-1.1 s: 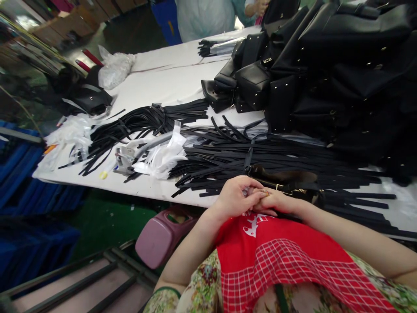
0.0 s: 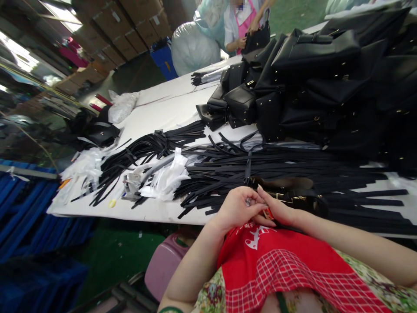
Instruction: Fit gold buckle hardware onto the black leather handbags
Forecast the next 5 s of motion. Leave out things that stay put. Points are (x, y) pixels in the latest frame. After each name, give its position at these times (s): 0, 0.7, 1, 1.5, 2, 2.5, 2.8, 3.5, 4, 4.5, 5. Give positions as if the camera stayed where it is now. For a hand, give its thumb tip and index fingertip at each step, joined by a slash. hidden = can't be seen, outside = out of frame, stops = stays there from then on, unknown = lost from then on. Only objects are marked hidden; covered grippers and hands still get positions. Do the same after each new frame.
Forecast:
black leather handbag with gold buckle: (287, 195) (289, 195) (286, 198) (285, 200) (279, 201) (279, 204) (279, 193) (279, 154) (220, 127) stops
left hand: (264, 206)/(263, 207) (265, 201)/(263, 204) (265, 201)/(266, 205) (272, 202)/(272, 206) (259, 206)/(256, 208) (229, 200)/(230, 199) (214, 199)/(217, 202) (212, 204)/(213, 203) (201, 213)/(209, 217) (176, 249)/(181, 250) (166, 246)/(168, 249)
right hand: (255, 188)/(270, 219) (267, 182)/(260, 206) (271, 213)/(266, 216) (273, 209)/(274, 215) (280, 192)/(274, 203) (291, 182)/(285, 191) (283, 197)/(284, 176) (286, 114)/(293, 113) (244, 179)/(244, 177) (246, 210)/(249, 209) (240, 229)/(243, 228)

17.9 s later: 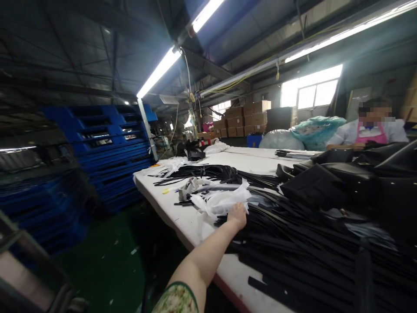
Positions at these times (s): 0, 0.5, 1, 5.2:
bundle of white plastic sleeves: (225, 202) (226, 198) (298, 261) (320, 238)
left hand: (248, 216)/(246, 208) (246, 188)/(246, 190) outside (166, 197)/(159, 195)

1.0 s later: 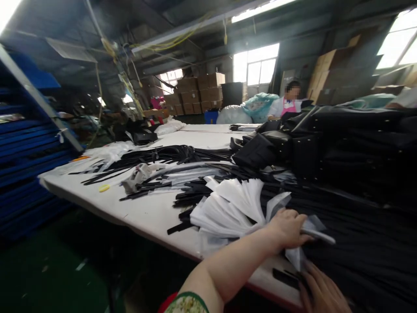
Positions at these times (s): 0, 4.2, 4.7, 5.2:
bundle of white plastic sleeves: (244, 213) (258, 191) stops
yellow tape roll: (104, 188) (94, 196) (116, 218) (176, 246)
left hand: (311, 235)/(304, 218) (103, 196)/(90, 196) (127, 222)/(121, 211) (184, 253)/(180, 230)
right hand: (304, 290)/(300, 274) (174, 239)/(168, 227) (170, 238)/(167, 229) (233, 261)/(227, 246)

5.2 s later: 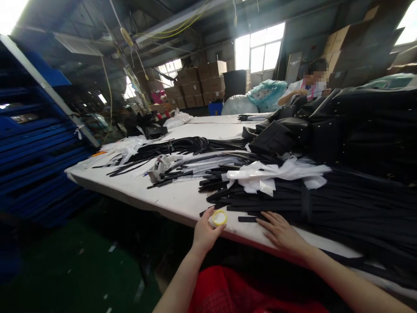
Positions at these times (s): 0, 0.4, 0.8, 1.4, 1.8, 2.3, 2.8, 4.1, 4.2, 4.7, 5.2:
yellow tape roll: (220, 218) (239, 220) stops
single translucent plastic sleeve: hidden hidden hidden hidden hidden hidden hidden (291, 293) (290, 281) (279, 240) (288, 258)
black leather strap: hidden hidden hidden hidden hidden hidden hidden hidden (379, 268) (379, 268) outside
left hand: (223, 226)/(215, 208) (243, 228)/(234, 211) (243, 228)/(241, 219) (259, 184)/(259, 180) (258, 174)/(260, 178) (241, 161)/(238, 163) (257, 175)/(256, 176) (255, 281)/(252, 290) (266, 277)/(262, 285) (284, 240)/(284, 245) (290, 255)/(284, 262)
right hand: (265, 233)/(257, 222) (252, 210)/(248, 204) (253, 210)/(247, 203) (274, 240)/(265, 233) (296, 239)/(288, 236) (286, 186)/(280, 187) (269, 181)/(264, 172) (265, 209)/(257, 192) (274, 283)/(255, 253) (280, 249)/(281, 261) (342, 274)/(330, 252)

